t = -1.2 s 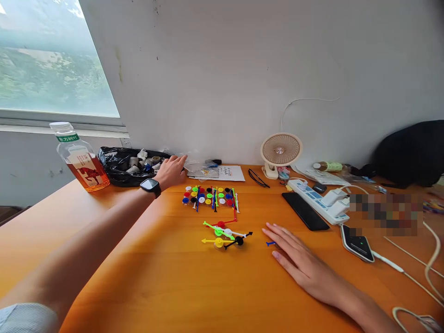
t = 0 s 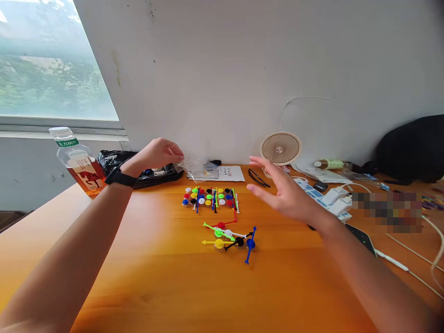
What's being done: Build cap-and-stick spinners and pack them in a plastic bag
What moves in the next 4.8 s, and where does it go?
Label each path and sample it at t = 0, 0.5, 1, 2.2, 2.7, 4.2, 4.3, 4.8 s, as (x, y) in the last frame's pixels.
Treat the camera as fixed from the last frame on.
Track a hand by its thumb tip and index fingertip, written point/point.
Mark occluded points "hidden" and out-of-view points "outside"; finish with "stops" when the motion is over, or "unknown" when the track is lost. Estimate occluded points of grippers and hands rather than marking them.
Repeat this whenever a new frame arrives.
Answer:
clear plastic bag: (190, 165) (201, 176) (201, 172) (199, 176) (201, 194) (202, 179) (198, 179) (196, 179)
left hand: (183, 161)/(181, 160) (187, 185)/(185, 183) (190, 178)/(185, 177) (196, 184)/(197, 181) (202, 201)/(217, 180) (201, 193)/(206, 182) (197, 195)/(203, 180) (194, 199)/(199, 176)
right hand: (249, 189)/(248, 159) (221, 179)/(221, 172) (224, 175)/(223, 167) (220, 189)/(207, 173) (221, 227)/(196, 202) (222, 188)/(224, 186) (225, 197)/(226, 193) (232, 224)/(232, 221)

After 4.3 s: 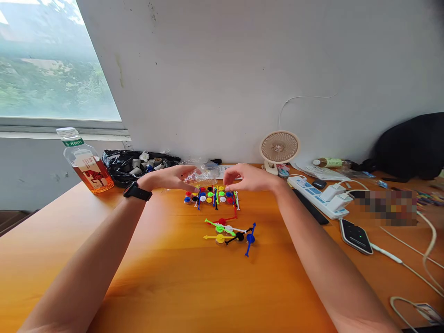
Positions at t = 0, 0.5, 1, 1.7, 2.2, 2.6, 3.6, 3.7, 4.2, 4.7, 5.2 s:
clear plastic bag: (201, 174) (199, 175) (199, 175) (202, 178) (206, 183) (205, 183) (195, 178) (194, 178) (192, 178) (187, 174) (189, 172)
red spinner: (222, 222) (221, 218) (227, 200) (214, 177) (208, 183) (206, 183) (193, 181) (192, 181) (186, 183) (180, 184) (186, 184)
green spinner: (219, 228) (219, 228) (219, 228) (219, 228) (219, 228) (219, 228) (219, 228) (219, 228) (220, 227) (208, 188) (214, 162)
left hand: (199, 191)/(204, 177) (196, 195)/(201, 173) (199, 194)/(206, 176) (209, 190)/(216, 181) (214, 196)/(215, 190) (215, 198)/(215, 192) (202, 192)/(205, 185) (200, 192)/(204, 183) (201, 191)/(205, 182) (195, 182)/(201, 175) (196, 181)/(207, 174)
right hand: (226, 193)/(226, 189) (232, 219)/(232, 216) (232, 195)/(233, 196) (223, 173)/(220, 173) (218, 184)/(214, 184) (215, 185)/(215, 185) (223, 205)/(224, 200) (219, 213)/(218, 208) (209, 219)/(208, 217) (220, 171)/(216, 168) (225, 153)/(225, 151)

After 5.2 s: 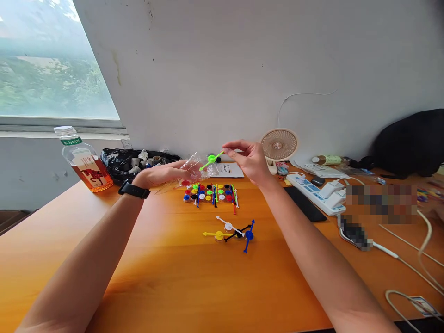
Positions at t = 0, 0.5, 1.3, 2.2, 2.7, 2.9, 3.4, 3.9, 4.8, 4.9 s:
clear plastic bag: (187, 170) (191, 172) (197, 173) (212, 172) (178, 186) (181, 188) (191, 192) (194, 194) (203, 194) (203, 195)
red spinner: (185, 182) (186, 184) hidden (214, 195) (189, 205) (191, 211) hidden hidden hidden hidden
green spinner: (212, 159) (211, 165) (206, 176) (213, 176) (180, 197) (183, 200) (187, 205) (189, 206) (204, 202) (205, 204)
white spinner: (228, 226) (228, 226) (228, 226) (228, 226) (227, 226) (227, 216) (200, 161) (200, 198) (212, 204) (213, 206)
left hand: (195, 179)/(206, 172) (197, 182)/(206, 177) (200, 182)/(211, 177) (216, 181)/(222, 179) (202, 198)/(199, 198) (201, 201)/(198, 202) (209, 206)/(203, 200) (211, 209)/(206, 208) (211, 214)/(211, 202) (210, 214)/(210, 204)
right hand: (224, 151)/(223, 148) (221, 156)/(219, 154) (212, 174)/(210, 180) (230, 154)/(229, 151) (222, 231)/(220, 220) (218, 219)/(217, 213) (216, 150)/(217, 151) (201, 193)/(199, 197) (213, 189)/(213, 192) (212, 189)/(212, 192)

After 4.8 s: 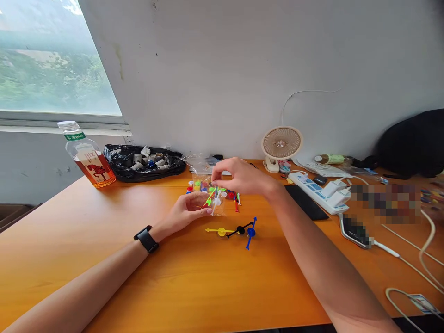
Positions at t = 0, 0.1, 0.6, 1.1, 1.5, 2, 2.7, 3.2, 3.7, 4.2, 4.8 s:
green spinner: (209, 199) (209, 201) (207, 205) (206, 207) (206, 208) (202, 199) (204, 205) (206, 207) (206, 209) (206, 207) (204, 206)
white spinner: (216, 202) (217, 203) (214, 207) (214, 210) (213, 211) (209, 202) (212, 206) (213, 208) (214, 208) (214, 206) (212, 204)
yellow spinner: (221, 231) (221, 231) (221, 231) (221, 231) (221, 231) (222, 232) (214, 167) (208, 181) (199, 199) (200, 207) (199, 206)
left hand: (214, 211)/(214, 199) (214, 211)/(214, 201) (215, 213)/(213, 206) (214, 215)/(212, 207) (212, 216)/(213, 209) (209, 204)/(205, 201) (212, 208)/(210, 203) (214, 211)/(213, 205) (216, 218)/(215, 203) (216, 215)/(215, 202) (215, 213)/(213, 200)
right hand: (217, 186)/(216, 189) (216, 187)/(216, 189) (214, 180)/(212, 185) (220, 182)/(218, 191) (220, 178)/(216, 178) (231, 230)/(231, 223) (219, 172)/(222, 176) (217, 179)/(215, 185) (210, 185)/(204, 189) (221, 173)/(229, 181) (247, 251)/(237, 244)

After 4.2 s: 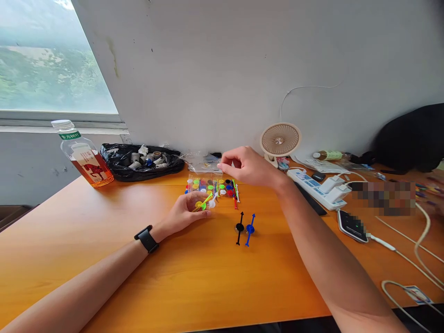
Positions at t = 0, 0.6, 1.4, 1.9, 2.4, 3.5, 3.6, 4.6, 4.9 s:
clear plastic bag: (204, 189) (202, 189) (202, 189) (201, 192) (199, 186) (203, 196) (194, 189) (207, 201) (206, 195)
green spinner: (205, 204) (203, 203) (203, 204) (202, 202) (201, 196) (206, 202) (202, 197) (216, 211) (216, 210)
white spinner: (212, 203) (210, 201) (211, 202) (210, 200) (210, 194) (213, 206) (209, 198) (218, 210) (218, 211)
yellow spinner: (198, 204) (197, 203) (197, 204) (194, 202) (194, 195) (199, 211) (195, 207) (209, 214) (209, 213)
black spinner: (239, 227) (239, 232) (208, 171) (202, 191) (201, 185) (202, 202) (198, 200) (205, 210) (207, 211)
blue spinner: (250, 228) (250, 228) (250, 228) (250, 228) (250, 228) (250, 228) (250, 228) (205, 192) (213, 182)
left hand: (214, 213)/(213, 199) (213, 210)/(211, 197) (212, 211)/(210, 198) (211, 207)/(209, 197) (209, 204)/(205, 190) (212, 208)/(214, 201) (211, 206)/(212, 200) (218, 222)/(221, 213) (217, 219)/(222, 211)
right hand: (219, 171)/(227, 178) (246, 247)/(236, 241) (211, 161)/(216, 161) (203, 179)/(205, 185) (213, 175)/(211, 177) (225, 186)/(220, 185) (245, 210)/(235, 208) (204, 183)/(209, 191) (212, 172)/(218, 182)

